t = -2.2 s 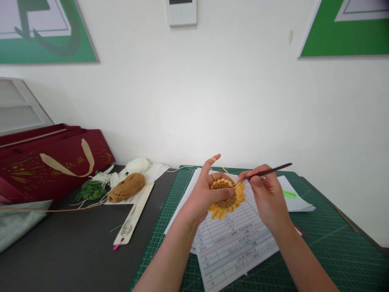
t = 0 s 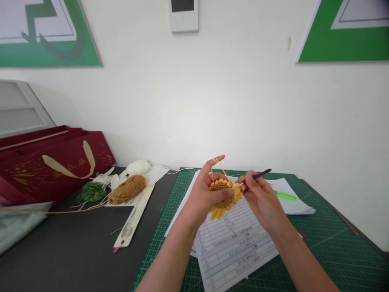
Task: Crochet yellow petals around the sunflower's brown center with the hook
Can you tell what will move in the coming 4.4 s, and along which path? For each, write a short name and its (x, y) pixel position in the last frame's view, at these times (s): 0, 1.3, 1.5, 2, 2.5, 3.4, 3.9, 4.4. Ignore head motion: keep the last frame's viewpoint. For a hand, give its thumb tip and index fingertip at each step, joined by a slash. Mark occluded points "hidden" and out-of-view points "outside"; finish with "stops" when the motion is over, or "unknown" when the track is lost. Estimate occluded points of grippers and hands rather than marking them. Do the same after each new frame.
yellow and brown crocheted sunflower: (225, 198) (229, 213) (229, 207) (231, 203) (233, 210) (232, 200) stops
crochet hook with dark purple handle: (255, 177) (267, 179) (260, 177) (264, 176) (262, 178) stops
left hand: (238, 194)/(224, 157) (242, 211)/(245, 170) (244, 205)/(241, 168) (251, 198)/(230, 159) (252, 214)/(232, 155) (245, 189)/(218, 157) (243, 189)/(230, 164) (230, 174)/(235, 170)
right hand: (248, 176)/(248, 186) (265, 178)/(260, 186) (256, 176)/(252, 185) (258, 174)/(255, 181) (260, 177)/(257, 185) (242, 178)/(242, 179) (241, 181)/(243, 180) (244, 183)/(244, 182)

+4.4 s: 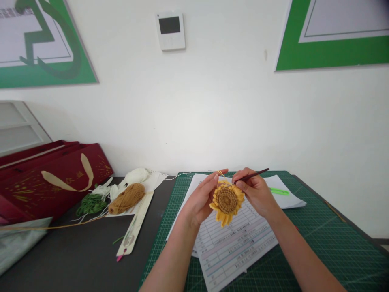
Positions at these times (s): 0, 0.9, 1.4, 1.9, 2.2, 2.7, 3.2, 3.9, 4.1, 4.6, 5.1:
yellow and brown crocheted sunflower: (227, 201) (227, 209) (233, 200) (234, 197) (229, 201) (226, 202) (226, 200) (225, 204) (227, 206) (231, 212) (234, 216)
crochet hook with dark purple handle: (249, 176) (244, 180) (253, 174) (254, 173) (246, 176) (241, 178) (242, 177) (234, 174) (238, 176) (240, 178) (243, 184)
left hand: (222, 176)/(228, 171) (231, 195)/(228, 175) (222, 189)/(222, 168) (225, 191)/(221, 169) (226, 189)/(224, 169) (225, 190)/(222, 167) (228, 190)/(223, 169) (230, 186)/(217, 166) (233, 189)/(220, 167) (237, 195)/(226, 171) (240, 201)/(231, 177)
right hand: (235, 182)/(236, 181) (232, 189)/(233, 187) (241, 181)/(242, 180) (242, 179)/(243, 178) (233, 184)/(235, 184) (228, 186)/(231, 187) (228, 185)/(232, 187) (232, 188)/(231, 188) (232, 190)/(233, 191) (233, 192)/(233, 188) (230, 196)/(235, 189)

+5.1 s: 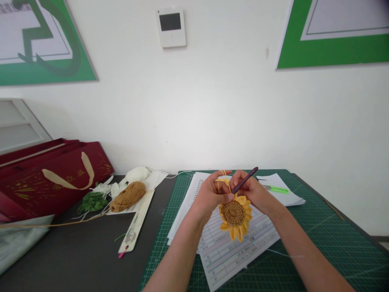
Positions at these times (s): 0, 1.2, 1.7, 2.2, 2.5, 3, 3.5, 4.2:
yellow and brown crocheted sunflower: (235, 213) (223, 203) (222, 206) (225, 208) (227, 205) (221, 200) (226, 201) (230, 204)
crochet hook with dark purple handle: (243, 182) (226, 170) (231, 174) (234, 176) (232, 173) (231, 173) (229, 170) (234, 174)
left hand: (240, 199)/(232, 175) (225, 186)/(217, 168) (226, 190)/(221, 171) (230, 192)/(224, 172) (229, 189)/(224, 173) (226, 185)/(217, 168) (227, 184)/(218, 169) (234, 191)/(223, 172)
right hand: (230, 194)/(236, 186) (233, 185)/(232, 187) (232, 191)/(232, 193) (233, 190)/(234, 191) (229, 185)/(236, 184) (225, 188)/(227, 190) (228, 181)/(230, 186) (226, 184)/(228, 189)

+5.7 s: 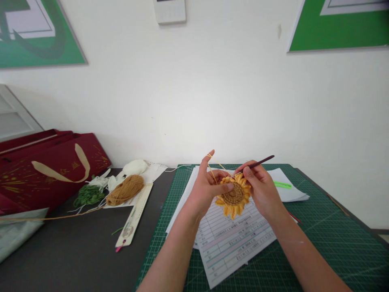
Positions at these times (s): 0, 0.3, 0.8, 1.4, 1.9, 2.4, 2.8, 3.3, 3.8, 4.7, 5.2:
crochet hook with dark purple handle: (253, 165) (256, 165) (259, 164) (259, 165) (267, 167) (274, 179) (278, 186) (283, 174) (281, 170) (271, 168) (265, 175)
left hand: (238, 188)/(213, 152) (236, 188)/(216, 154) (235, 187)/(221, 156) (235, 187)/(223, 158) (236, 187)/(223, 160) (235, 186)/(222, 159) (235, 185)/(222, 158) (235, 185)/(224, 159) (237, 187)/(224, 155) (237, 186)/(216, 152) (236, 186)/(222, 156)
right hand: (243, 167)/(241, 171) (246, 166)/(245, 170) (250, 165)/(249, 170) (251, 167)/(249, 172) (253, 175)/(248, 177) (249, 180)/(245, 182) (249, 182)/(245, 186) (257, 176)/(254, 177) (257, 172)/(255, 173) (251, 173)/(248, 174) (239, 177)/(239, 176)

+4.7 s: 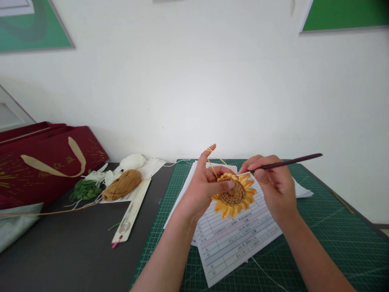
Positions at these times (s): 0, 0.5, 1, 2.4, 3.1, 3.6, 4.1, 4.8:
crochet hook with dark purple handle: (278, 165) (269, 172) (264, 168) (270, 163) (285, 167) (291, 181) (288, 211) (269, 206)
left hand: (238, 184)/(215, 147) (238, 184)/(223, 150) (239, 183)/(219, 148) (237, 182)/(218, 150) (238, 182)/(220, 152) (237, 178)/(219, 152) (237, 177)/(216, 149) (242, 182)/(219, 152)
right hand: (255, 170)/(251, 171) (241, 174)/(241, 172) (245, 169)/(245, 170) (259, 167)/(256, 169) (261, 173)/(258, 173) (256, 180)/(251, 181) (249, 186)/(244, 190) (242, 185)/(243, 192)

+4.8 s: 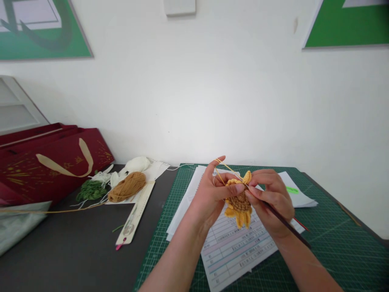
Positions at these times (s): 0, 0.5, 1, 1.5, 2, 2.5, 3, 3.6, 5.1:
yellow and brown crocheted sunflower: (239, 200) (236, 195) (231, 196) (230, 185) (231, 198) (231, 200) (230, 199) (235, 203) (235, 193)
crochet hook with dark purple handle: (275, 213) (268, 214) (280, 177) (271, 187) (271, 171) (276, 171) (270, 170) (267, 175) (256, 171)
left hand: (249, 188)/(225, 158) (249, 183)/(208, 149) (242, 185)/(212, 147) (233, 186)/(222, 151) (242, 187)/(219, 153) (240, 188)/(220, 155) (241, 189)/(223, 155) (243, 187)/(212, 147) (240, 180)/(222, 149)
right hand: (248, 191)/(249, 198) (245, 186)/(242, 191) (260, 177)/(256, 180) (247, 182)/(245, 186) (258, 169)/(257, 179) (258, 170)/(257, 179) (255, 168)/(255, 179) (254, 177)/(251, 180) (246, 171)/(246, 175)

